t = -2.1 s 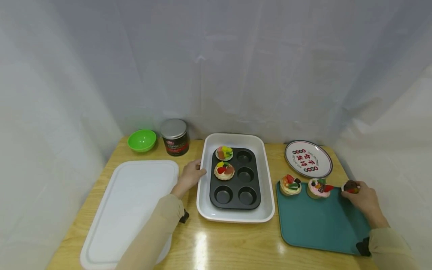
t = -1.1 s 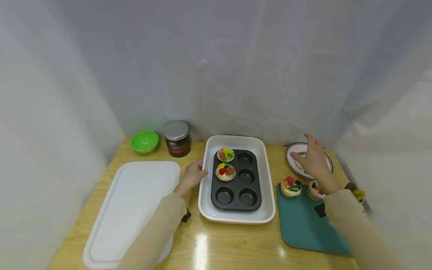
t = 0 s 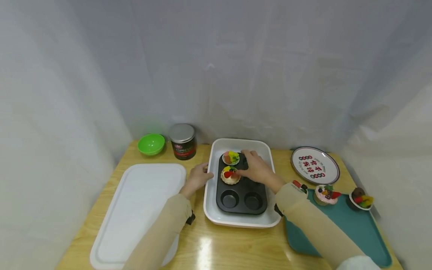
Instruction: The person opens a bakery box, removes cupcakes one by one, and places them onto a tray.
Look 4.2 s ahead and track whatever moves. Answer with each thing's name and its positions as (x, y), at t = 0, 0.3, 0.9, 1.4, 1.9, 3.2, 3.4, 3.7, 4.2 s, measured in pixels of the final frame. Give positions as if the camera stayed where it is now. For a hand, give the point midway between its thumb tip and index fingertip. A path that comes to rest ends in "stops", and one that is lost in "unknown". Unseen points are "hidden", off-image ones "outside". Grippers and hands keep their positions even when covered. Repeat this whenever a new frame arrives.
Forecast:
cream cupcake with red and yellow fruit: (230, 175) (230, 175) (229, 174) (229, 175) (228, 174) (238, 164) (243, 162) (250, 160) (267, 158)
right hand: (233, 160) (226, 166) (219, 170) (219, 171) (220, 171) (229, 161) (234, 160) (242, 157) (258, 156)

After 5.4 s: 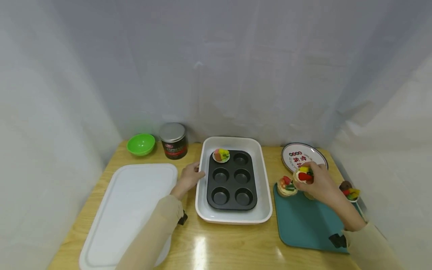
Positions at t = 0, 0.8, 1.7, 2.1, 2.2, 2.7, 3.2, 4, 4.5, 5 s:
cream cupcake with red and yellow fruit: (304, 177) (302, 199) (299, 206) (301, 207) stops
right hand: (290, 174) (290, 197) (288, 203) (289, 198) (289, 191) (274, 162) (255, 153) (233, 149) (222, 150) (216, 153)

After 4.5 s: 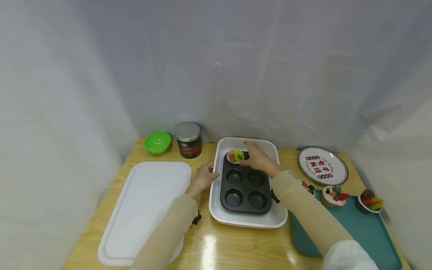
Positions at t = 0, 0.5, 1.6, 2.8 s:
right hand: (236, 151) (230, 153) (228, 157) (229, 151)

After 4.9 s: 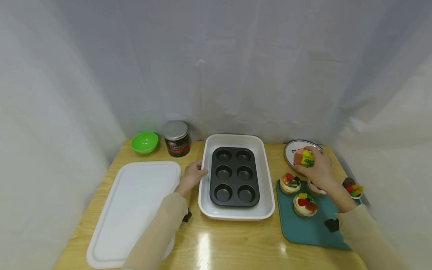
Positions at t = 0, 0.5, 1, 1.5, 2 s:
cupcake with orange, yellow and green topping: (304, 158) (336, 169) (347, 188) (341, 203) (337, 204)
right hand: (291, 156) (323, 165) (336, 184) (330, 197) (327, 199)

